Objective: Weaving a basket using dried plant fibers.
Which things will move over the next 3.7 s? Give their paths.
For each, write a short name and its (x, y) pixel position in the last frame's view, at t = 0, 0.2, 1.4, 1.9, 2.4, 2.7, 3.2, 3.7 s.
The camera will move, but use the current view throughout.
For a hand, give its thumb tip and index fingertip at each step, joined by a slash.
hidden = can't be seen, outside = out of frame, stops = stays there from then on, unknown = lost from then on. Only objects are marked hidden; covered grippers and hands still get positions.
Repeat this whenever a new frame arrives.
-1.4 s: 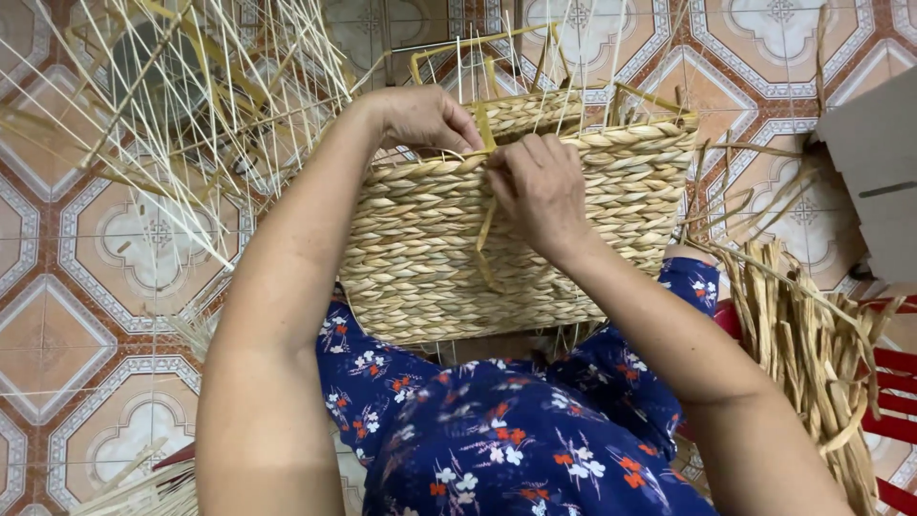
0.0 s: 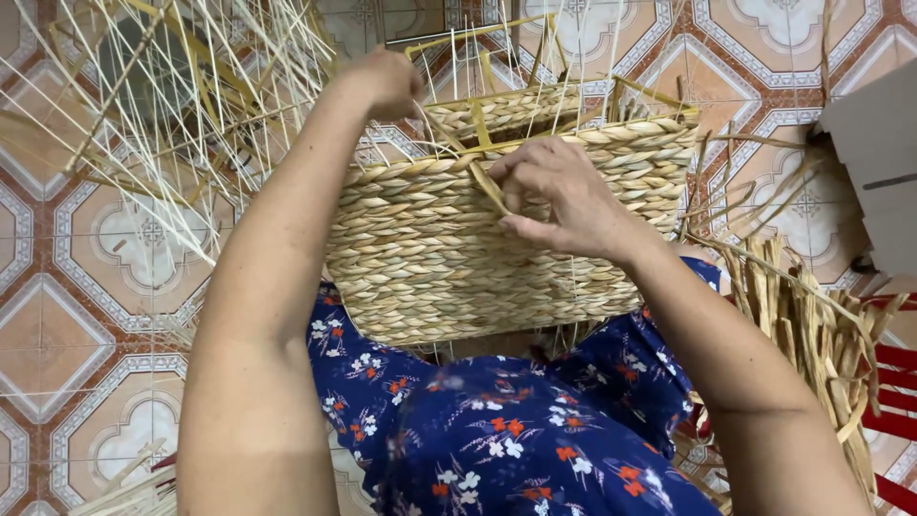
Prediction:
woven fiber basket on a yellow wire frame: (502, 236) (498, 237) (479, 230) (491, 228) (486, 225) (495, 219) (477, 211) (493, 215)
dried plant fiber strand: (479, 175) (437, 143) (371, 132) (419, 136) (402, 132) hidden hidden hidden
left hand: (412, 113)/(411, 103) (357, 80)/(353, 56) (337, 126)/(338, 121) (437, 145)/(444, 135) (400, 128)/(403, 111) (345, 123)/(341, 93) (320, 256)/(322, 238) (336, 238)/(348, 232)
right hand: (510, 223)/(523, 207) (510, 217)/(512, 186) (498, 143)/(486, 125) (494, 124)/(485, 104) (518, 113)/(501, 92) (700, 174)/(698, 161) (637, 230)/(638, 214) (647, 234)/(648, 215)

